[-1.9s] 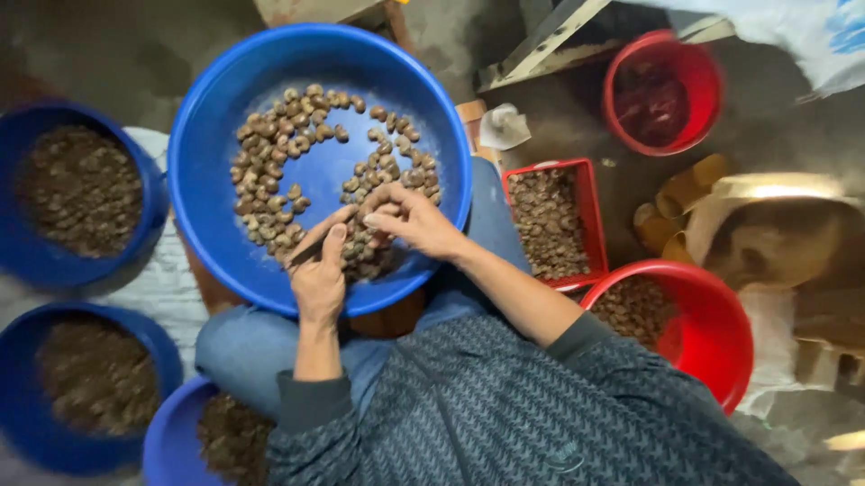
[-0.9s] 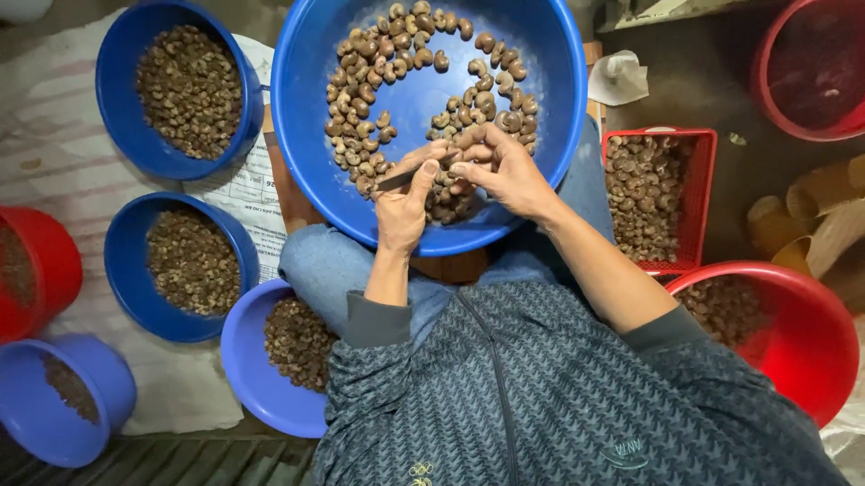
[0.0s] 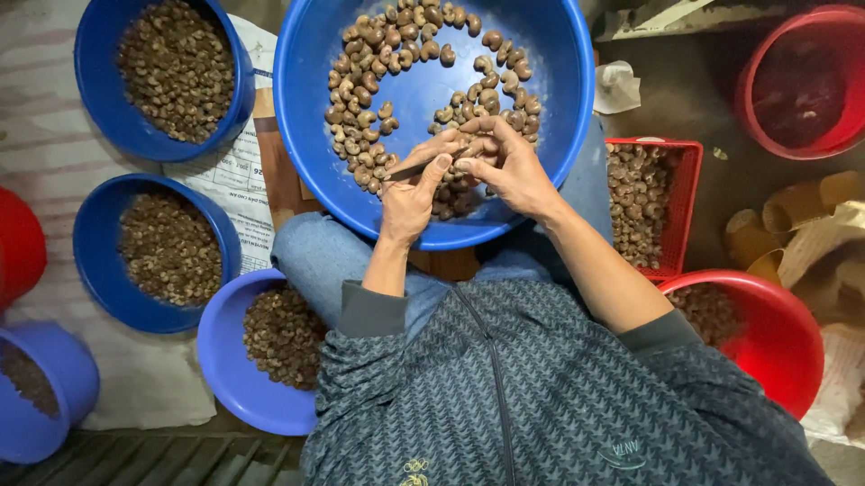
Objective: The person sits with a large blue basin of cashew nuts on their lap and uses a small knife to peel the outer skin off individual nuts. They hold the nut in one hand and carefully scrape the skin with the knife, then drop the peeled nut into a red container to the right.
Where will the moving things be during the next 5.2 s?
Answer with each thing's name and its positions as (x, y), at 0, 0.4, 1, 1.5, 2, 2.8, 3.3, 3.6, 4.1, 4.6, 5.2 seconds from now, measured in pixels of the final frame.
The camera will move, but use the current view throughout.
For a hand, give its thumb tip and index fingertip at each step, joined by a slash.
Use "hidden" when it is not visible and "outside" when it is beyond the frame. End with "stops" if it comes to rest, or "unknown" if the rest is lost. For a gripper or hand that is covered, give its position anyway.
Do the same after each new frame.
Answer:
small dark knife: (411, 171) (410, 166) (411, 166) (405, 165) (413, 171) (411, 175) (406, 175) (407, 172) (397, 163) (394, 157) (378, 158)
brown cashew nut: (459, 155) (461, 155) (463, 149) (468, 148) (479, 144) (481, 136) (471, 142) (469, 145) (511, 143) hidden hidden
left hand: (448, 160)/(456, 147) (442, 156)/(450, 144) (444, 156)/(449, 144) (437, 154)/(444, 141) (447, 162)/(455, 147) (448, 159)/(455, 142) (446, 158)/(451, 142) (450, 155)/(453, 143) (429, 140)/(437, 133) (418, 146)/(426, 133) (400, 145)/(408, 128)
right hand: (465, 164)/(468, 126) (463, 168)/(465, 131) (466, 154)/(469, 129) (472, 158)/(468, 128) (484, 153)/(477, 129) (488, 151)/(482, 118) (475, 156)/(472, 122) (471, 156)/(467, 126) (507, 148)/(517, 123) (684, 279)/(684, 282) (662, 210)/(689, 186)

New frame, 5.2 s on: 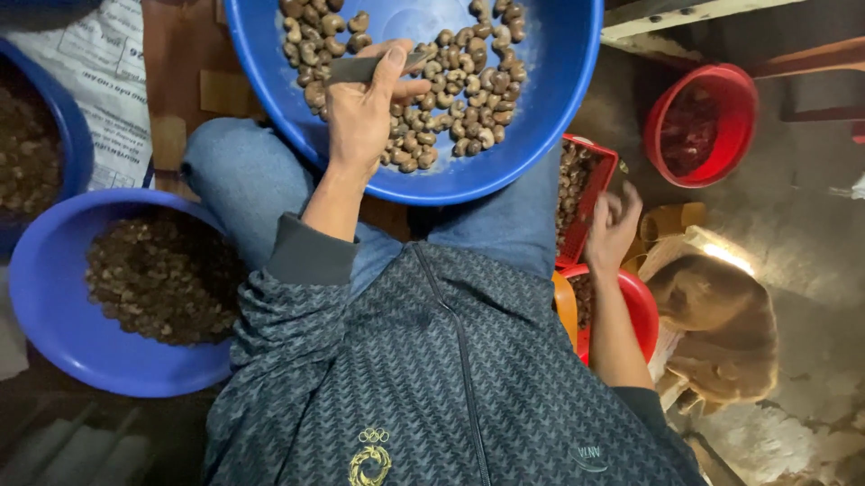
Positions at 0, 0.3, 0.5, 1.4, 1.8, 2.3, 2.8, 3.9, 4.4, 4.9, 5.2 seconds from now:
small dark knife: (362, 70) (352, 70) (348, 68) (396, 94) (395, 95) (386, 93) (393, 97) (399, 99) (389, 96) (394, 97) (397, 101)
left hand: (397, 60)/(405, 44) (392, 69)/(396, 47) (387, 68)/(393, 47) (433, 93)/(443, 77) (434, 92)/(444, 76) (427, 91)/(436, 73) (436, 96)/(445, 80) (440, 99)/(446, 85) (432, 89)/(441, 73) (437, 94)/(443, 77) (440, 96)/(447, 81)
right hand: (600, 202)/(624, 185) (461, 142)/(455, 122) (427, 161)/(429, 145) (464, 86)/(456, 75) (450, 99)/(449, 73) (463, 92)/(445, 74) (456, 101)/(452, 67) (451, 106)/(453, 75) (450, 104)/(450, 83) (454, 96)/(448, 71) (453, 101)/(448, 69)

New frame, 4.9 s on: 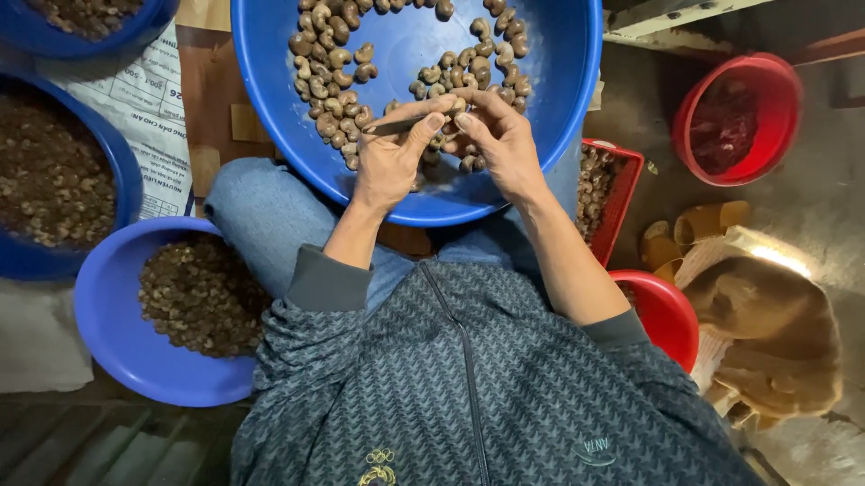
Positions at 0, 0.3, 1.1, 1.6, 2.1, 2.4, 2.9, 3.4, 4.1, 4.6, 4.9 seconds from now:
small dark knife: (399, 127) (402, 129) (395, 118) (383, 112) (373, 109) (357, 109) (361, 106) (369, 112) (393, 123) stops
brown cashew nut: (458, 109) (459, 114) (499, 103) hidden hidden hidden hidden hidden hidden hidden hidden
brown cashew nut: hidden hidden hidden hidden hidden hidden hidden (429, 110) (453, 114) (454, 119) (459, 121)
left hand: (440, 121)/(445, 104) (444, 122)/(450, 107) (434, 109)/(441, 92) (418, 105)/(425, 88) (407, 105)/(412, 88) (392, 99)/(396, 81) (388, 99)/(396, 84) (399, 102)/(406, 84) (431, 120)/(442, 105) (434, 122)/(443, 106) (438, 126)/(450, 112)
right hand: (459, 119)/(454, 94) (457, 125)/(454, 92) (496, 116)/(498, 83) (611, 257)/(610, 255) (630, 267)/(643, 258) (544, 153)/(553, 125) (431, 138)/(421, 113) (430, 127)/(437, 115) (455, 126)/(456, 93) (455, 134)/(456, 100) (461, 129)/(455, 99)

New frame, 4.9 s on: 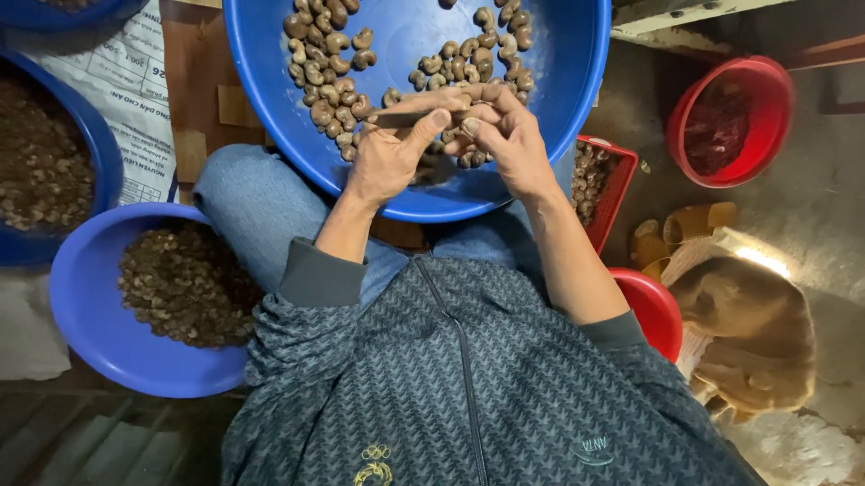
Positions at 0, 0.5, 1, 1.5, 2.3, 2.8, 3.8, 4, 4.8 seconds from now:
small dark knife: (403, 119) (406, 124) (403, 119) (400, 118) (409, 125) (394, 110) (383, 104) (376, 100) (363, 93)
brown cashew nut: (466, 115) (467, 112) (466, 114) (463, 113) (470, 112) (480, 102) hidden hidden hidden
left hand: (447, 119)/(459, 105) (450, 125)/(459, 109) (446, 119)/(457, 104) (446, 117)/(453, 98) (455, 125)/(464, 109) (431, 102)/(440, 89) (420, 98)/(426, 87) (415, 93)/(419, 81) (396, 90)/(401, 72)
right hand: (469, 123)/(463, 91) (468, 120)/(462, 88) (468, 124)/(457, 91) (460, 130)/(460, 94) (474, 115)/(455, 97) (482, 110)/(473, 81) (614, 290)/(627, 283) (616, 225)/(634, 207) (432, 113)/(431, 89)

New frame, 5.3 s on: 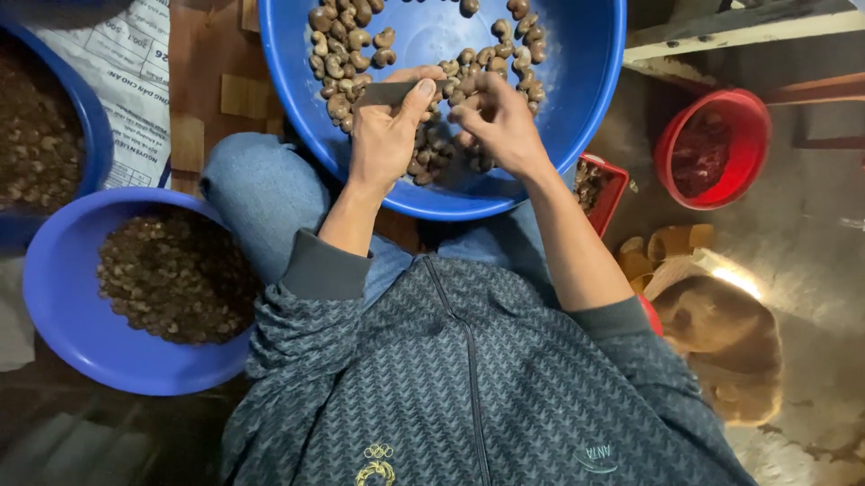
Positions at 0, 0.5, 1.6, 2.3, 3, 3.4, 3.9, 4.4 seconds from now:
small dark knife: (392, 93) (422, 108) stops
brown cashew nut: (464, 100) (481, 108) (488, 109) (484, 109) (481, 108) stops
left hand: (429, 88)/(439, 77) (462, 111)/(471, 100) (462, 111)/(471, 96) (464, 108)/(470, 94) stops
right hand: (459, 115)/(461, 86) (482, 123)/(486, 96) (493, 114)/(478, 88) (481, 124)/(476, 89) (486, 121)/(475, 99) (484, 121)/(479, 99) (483, 119)/(482, 104) (482, 120)/(480, 107)

